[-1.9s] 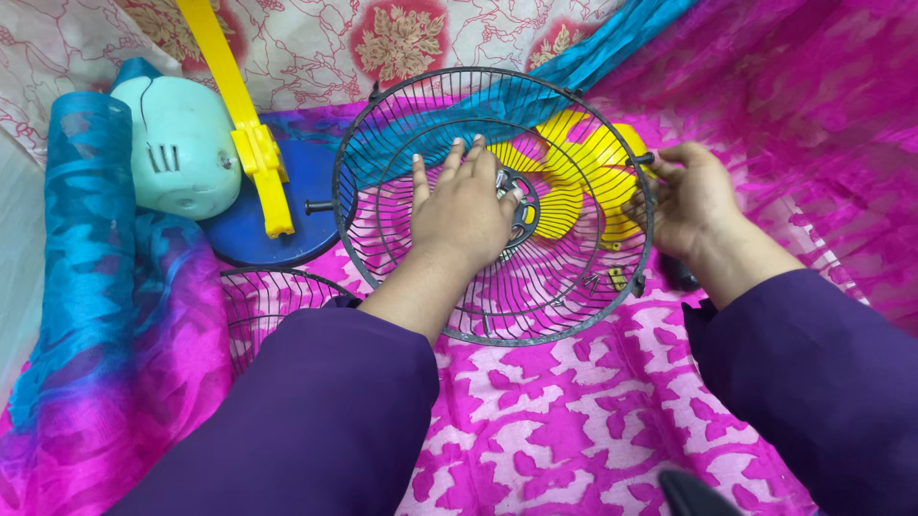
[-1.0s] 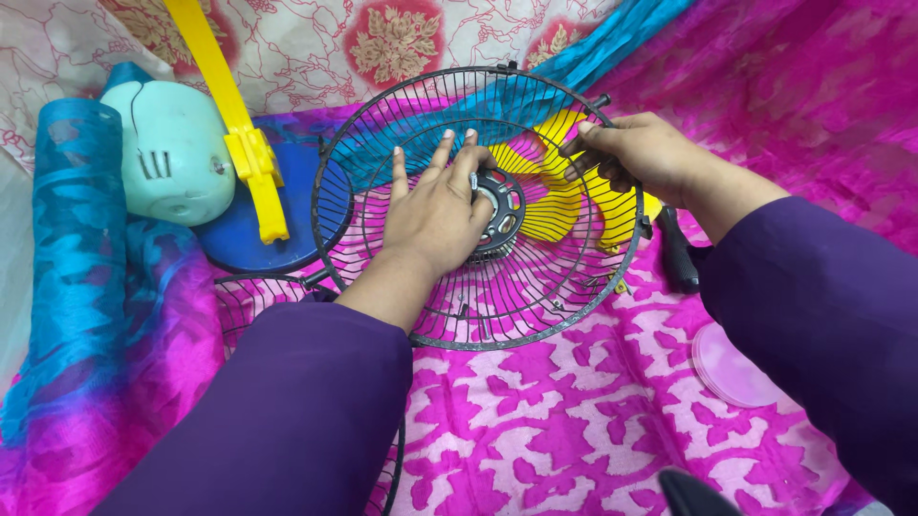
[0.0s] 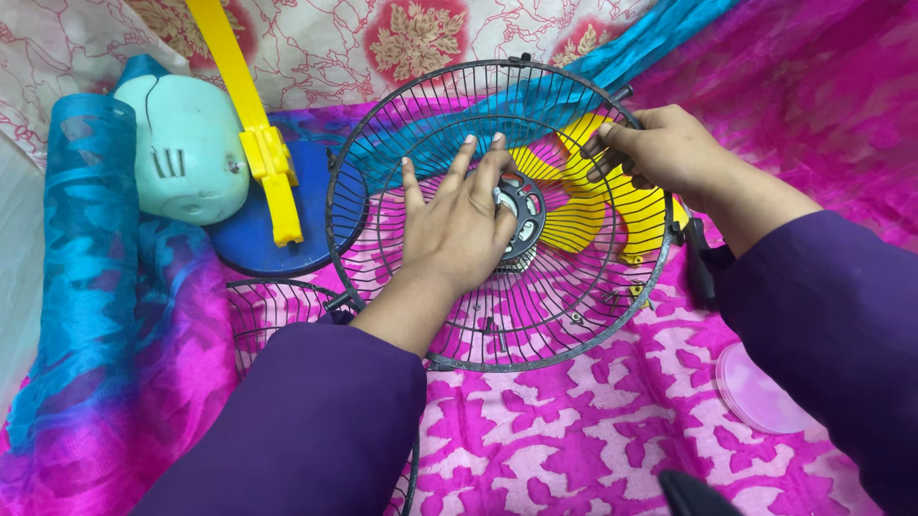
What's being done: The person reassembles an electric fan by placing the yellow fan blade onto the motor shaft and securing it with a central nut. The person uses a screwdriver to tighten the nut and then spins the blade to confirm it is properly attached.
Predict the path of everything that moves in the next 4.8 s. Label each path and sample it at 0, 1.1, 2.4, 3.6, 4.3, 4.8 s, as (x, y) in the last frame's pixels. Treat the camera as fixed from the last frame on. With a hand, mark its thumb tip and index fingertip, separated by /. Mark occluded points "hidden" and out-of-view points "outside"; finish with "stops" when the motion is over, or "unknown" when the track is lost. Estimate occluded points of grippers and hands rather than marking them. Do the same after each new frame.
left hand: (507, 209)/(503, 143) (511, 205)/(512, 140) (511, 201)/(515, 139) (517, 201)/(519, 139) (550, 210)/(525, 159) (559, 225)/(534, 156)
right hand: (603, 130)/(608, 155) (610, 136)/(606, 157) (611, 135)/(600, 156) (585, 97)/(572, 85) (556, 178)/(554, 157) (548, 194)/(551, 183)

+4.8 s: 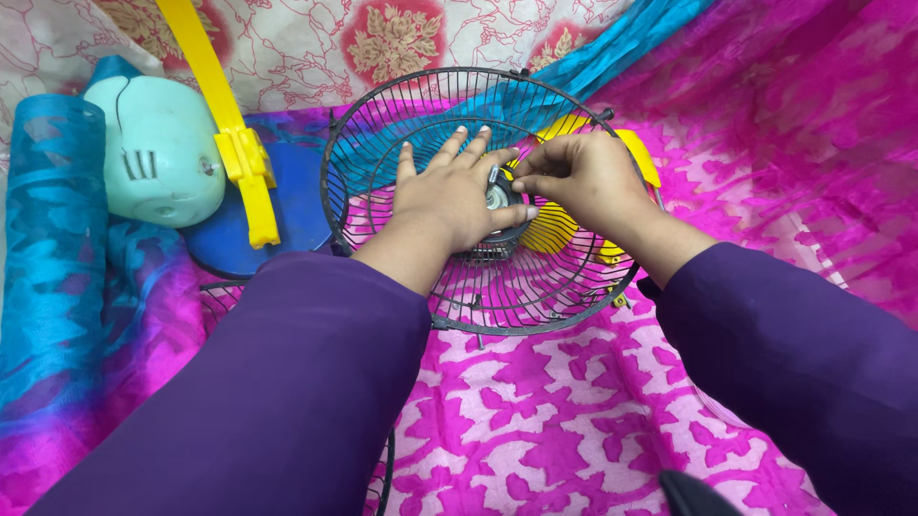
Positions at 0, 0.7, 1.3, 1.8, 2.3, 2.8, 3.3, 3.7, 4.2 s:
black-handled screwdriver: (674, 246) (674, 246) (674, 246) (674, 246) (674, 246) (702, 208) (722, 137) (690, 130) (677, 125)
left hand: (536, 218)/(511, 149) (534, 222)/(511, 151) (540, 223)/(515, 153) (534, 215)/(509, 145) (537, 219)/(509, 146) (536, 228)/(516, 184) (537, 234)/(519, 186) stops
right hand: (525, 187)/(528, 176) (517, 191)/(521, 181) (529, 185)/(526, 176) (545, 206)/(514, 189) (681, 153)/(679, 135) (714, 190)/(703, 194) (805, 80)/(870, 43) (753, 71)/(841, 27) (733, 67)/(817, 16)

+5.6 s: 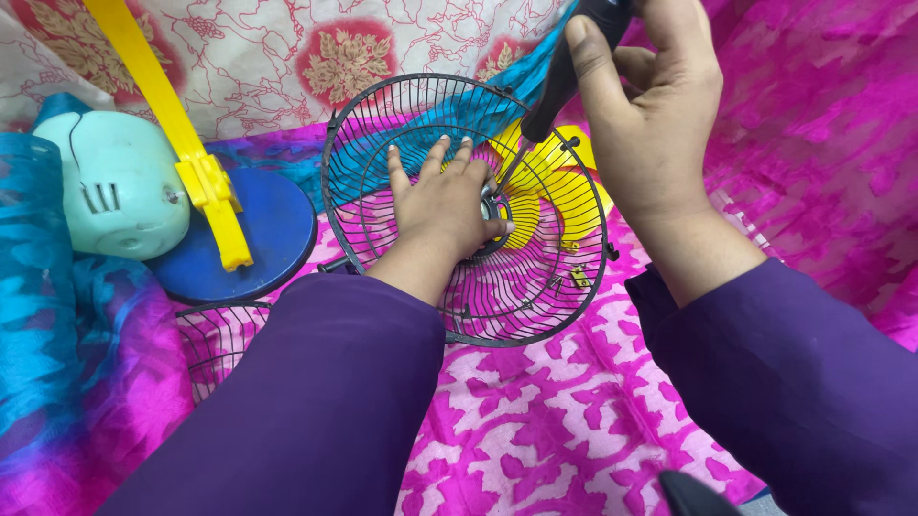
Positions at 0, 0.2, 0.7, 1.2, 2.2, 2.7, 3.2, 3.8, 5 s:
black-handled screwdriver: (551, 103) (569, 104) (620, 112) (601, 88) (642, 98) (628, 102) (623, 102) (615, 89) (581, 102)
right hand: (585, 28)/outside (610, 12)/outside (706, 33)/(720, 10) (658, 3)/outside (642, 78)/outside (618, 86)/outside (636, 68)/outside outside (612, 1)/outside

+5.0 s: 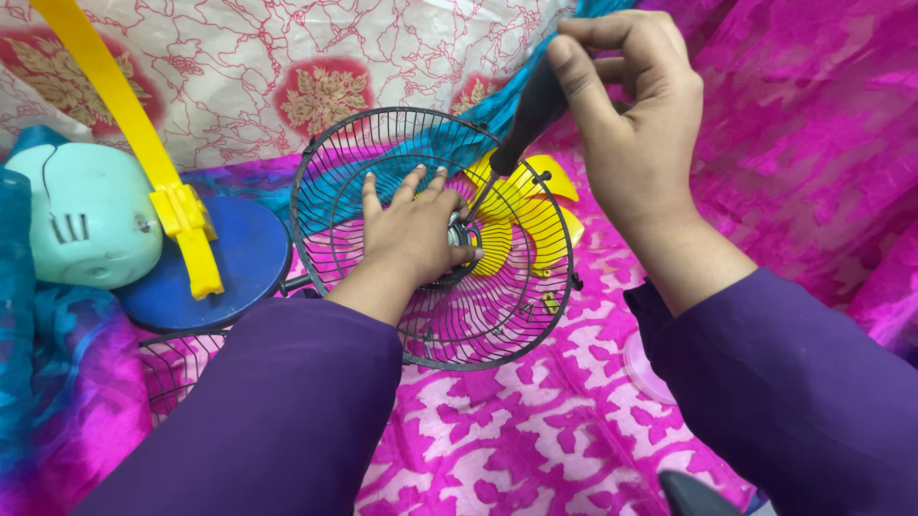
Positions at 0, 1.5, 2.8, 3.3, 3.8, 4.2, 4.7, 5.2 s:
black-handled screwdriver: (518, 140) (511, 119) (518, 149) (546, 152) (545, 155) (517, 147) (527, 193) (527, 178)
right hand: (548, 53)/(570, 34) (542, 52)/(546, 11) (526, 130)/(584, 53) (594, 109)/(634, 54) (564, 101)/(637, 74) (525, 103)/(550, 62) (569, 207)/(542, 177) (536, 185)/(551, 161)

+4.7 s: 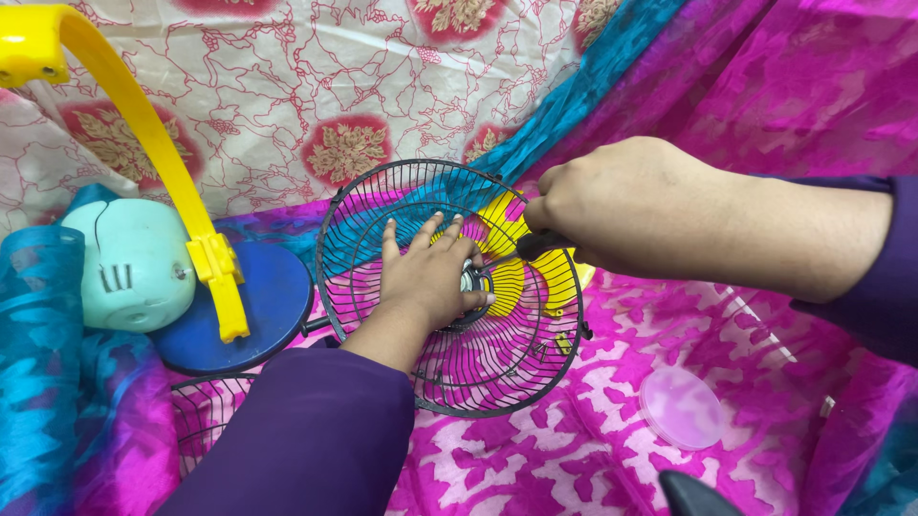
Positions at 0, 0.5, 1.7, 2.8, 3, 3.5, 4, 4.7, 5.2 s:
black wire fan guard with motor hub: (449, 288) (449, 288) (447, 286) (448, 287) (446, 288) (446, 287) (448, 288) (439, 289) (421, 284)
black-handled screwdriver: (536, 245) (533, 233) (549, 230) (481, 239) (488, 232) (514, 222) (566, 232) (617, 276) (577, 340)
left hand: (487, 305)/(473, 259) (487, 307)/(473, 259) (485, 307)/(470, 262) (483, 307)/(470, 258) (484, 308)/(471, 260) (483, 310)/(471, 265) (485, 310)/(471, 260) (474, 284)/(471, 268) (443, 283)/(436, 253)
right hand: (577, 259)/(550, 230) (546, 237)/(558, 213) (545, 235)/(574, 223) (545, 233)/(534, 217) (529, 235)/(535, 214) (530, 226)/(557, 212) (566, 229)/(592, 241) (616, 293)/(603, 260) (574, 314)/(571, 297)

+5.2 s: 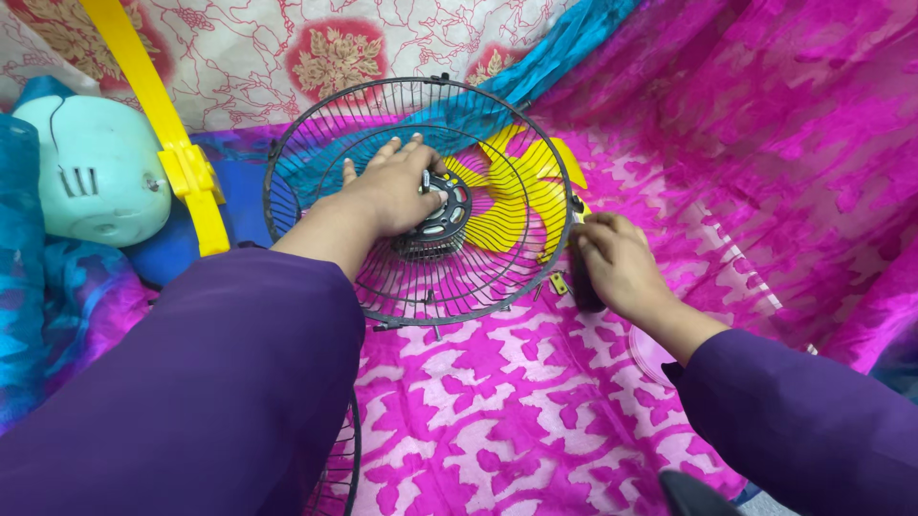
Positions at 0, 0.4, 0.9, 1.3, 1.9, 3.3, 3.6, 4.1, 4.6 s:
black wire fan guard with motor hub: (419, 202) (420, 200) (418, 191) (422, 194) (424, 189) (433, 184) (406, 196) (412, 197) (436, 190)
black-handled screwdriver: (579, 258) (570, 286) (570, 286) (570, 286) (570, 286) (624, 211) (625, 234) (630, 248) (630, 248)
yellow fan blade: (515, 186) (515, 186) (515, 186) (515, 186) (515, 186) (515, 186) (515, 186) (517, 179) (574, 119)
left hand: (442, 202)/(436, 171) (434, 194)/(418, 154) (437, 188)/(422, 144) (425, 211)/(424, 166) (470, 277)/(426, 157) (475, 276)/(433, 152) (454, 276)/(390, 161) (453, 286)/(395, 159) (483, 274)/(430, 154)
right hand: (574, 244)/(573, 227) (534, 228)/(528, 192) (540, 211)/(532, 182) (522, 193)/(543, 137) (527, 212)/(517, 158) (611, 226)/(609, 194) (605, 236)/(609, 207) (561, 188)/(573, 180) (613, 147)/(621, 131)

